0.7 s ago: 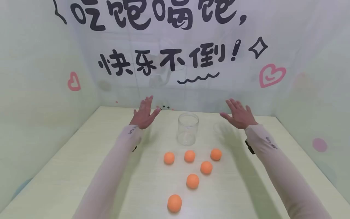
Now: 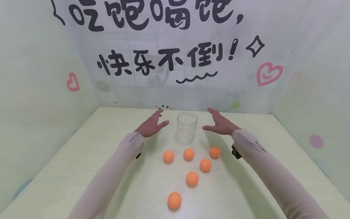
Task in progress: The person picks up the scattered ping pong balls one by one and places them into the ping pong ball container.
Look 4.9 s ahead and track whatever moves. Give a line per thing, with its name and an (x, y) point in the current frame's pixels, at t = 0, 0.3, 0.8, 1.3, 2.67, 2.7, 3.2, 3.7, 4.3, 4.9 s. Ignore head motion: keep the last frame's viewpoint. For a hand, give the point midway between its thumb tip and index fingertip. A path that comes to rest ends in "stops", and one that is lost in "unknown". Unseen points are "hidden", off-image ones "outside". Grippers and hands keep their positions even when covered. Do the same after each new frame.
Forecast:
orange ping pong ball: (214, 153) (214, 153) (214, 153) (214, 153) (213, 156) (213, 156) (212, 155) (212, 145) (210, 139) (209, 128)
left hand: (161, 115) (167, 117) (174, 121) (177, 121) (179, 122) stops
right hand: (201, 118) (198, 126) (196, 140) (200, 151) (205, 160) (205, 160) (205, 159) (204, 149) (202, 142) (201, 131)

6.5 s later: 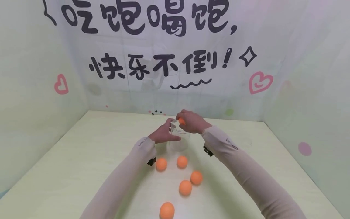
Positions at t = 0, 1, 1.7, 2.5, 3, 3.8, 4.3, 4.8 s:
orange ping pong ball: (182, 121) (180, 124) (177, 139) stops
right hand: (173, 124) (172, 126) (172, 126) (180, 127) (184, 138) (188, 169) (190, 179) (190, 184)

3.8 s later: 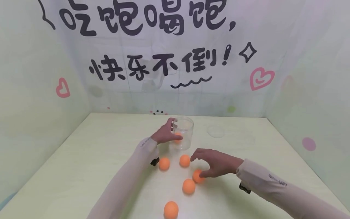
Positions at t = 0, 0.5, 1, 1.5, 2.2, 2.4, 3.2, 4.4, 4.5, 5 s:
orange ping pong ball: (199, 176) (199, 176) (199, 176) (200, 178) (201, 164) (202, 160) (208, 139) (200, 118) (195, 117) (182, 122)
right hand: (190, 168) (192, 178) (192, 183) (191, 183) (191, 169) (191, 165) (198, 143) (190, 122) (185, 121) (175, 126)

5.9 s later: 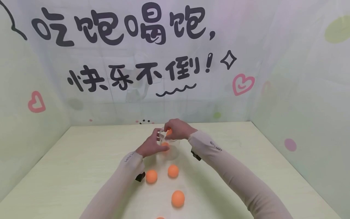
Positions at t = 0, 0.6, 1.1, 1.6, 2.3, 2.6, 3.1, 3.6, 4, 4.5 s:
orange ping pong ball: (169, 131) (173, 151) stops
right hand: (161, 135) (161, 136) (160, 136) (160, 135) (171, 129) (176, 130) (179, 140) (181, 153) (178, 160) (170, 168)

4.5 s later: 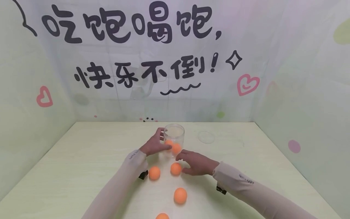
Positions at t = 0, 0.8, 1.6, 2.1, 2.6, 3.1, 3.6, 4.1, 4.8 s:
orange ping pong ball: (176, 169) (176, 169) (179, 175) (183, 174) (187, 168) (197, 148) (195, 129) (185, 121) (176, 124)
right hand: (174, 166) (166, 171) (172, 178) (177, 177) (181, 170) (189, 151) (188, 132) (178, 124) (169, 128)

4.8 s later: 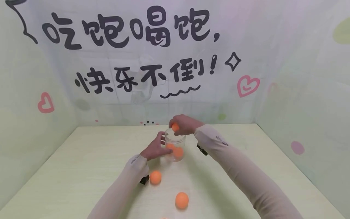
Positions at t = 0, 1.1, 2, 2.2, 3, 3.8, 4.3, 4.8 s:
orange ping pong ball: (176, 127) (176, 142) stops
right hand: (168, 131) (166, 136) (176, 130) (178, 129) (176, 136) (173, 139) stops

